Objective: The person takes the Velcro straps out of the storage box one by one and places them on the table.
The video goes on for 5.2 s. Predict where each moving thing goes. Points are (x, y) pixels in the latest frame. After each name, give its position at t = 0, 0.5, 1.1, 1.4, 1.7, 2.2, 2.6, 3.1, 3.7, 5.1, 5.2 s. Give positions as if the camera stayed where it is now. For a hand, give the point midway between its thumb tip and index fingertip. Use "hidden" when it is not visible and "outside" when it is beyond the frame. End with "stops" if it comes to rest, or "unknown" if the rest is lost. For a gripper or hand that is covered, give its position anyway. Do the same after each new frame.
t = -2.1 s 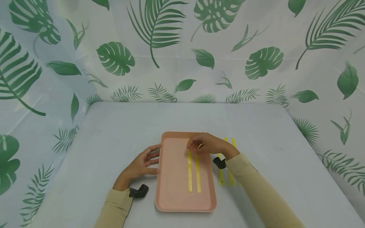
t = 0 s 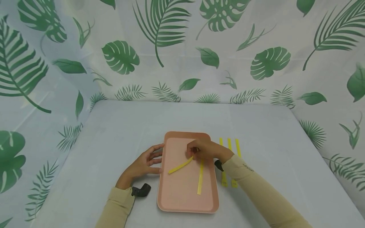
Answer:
yellow Velcro strap: (192, 159) (192, 151) (196, 144) (200, 140) (204, 137) (214, 136) (225, 141) (236, 147) (249, 155) (264, 166) (264, 166)
right hand: (199, 156) (200, 149) (202, 143) (205, 140) (210, 138) (219, 138) (228, 140) (236, 143) (246, 150) (254, 159) (254, 160)

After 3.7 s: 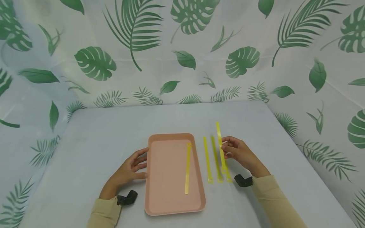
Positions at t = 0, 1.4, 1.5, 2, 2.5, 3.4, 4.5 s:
yellow Velcro strap: (221, 148) (235, 156) (235, 156) (233, 155) (222, 151) stops
right hand: (226, 145) (236, 153) (235, 154) (236, 154) (236, 150) (225, 145) (209, 146)

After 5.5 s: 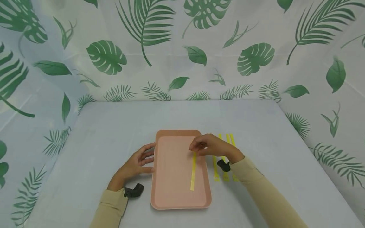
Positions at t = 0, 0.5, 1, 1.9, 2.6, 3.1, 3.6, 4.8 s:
yellow Velcro strap: (194, 165) (194, 165) (194, 165) (194, 164) (188, 159) (187, 151) (188, 141) (214, 144)
right hand: (200, 153) (195, 158) (201, 156) (203, 156) (194, 158) (193, 151) (195, 142) (219, 141)

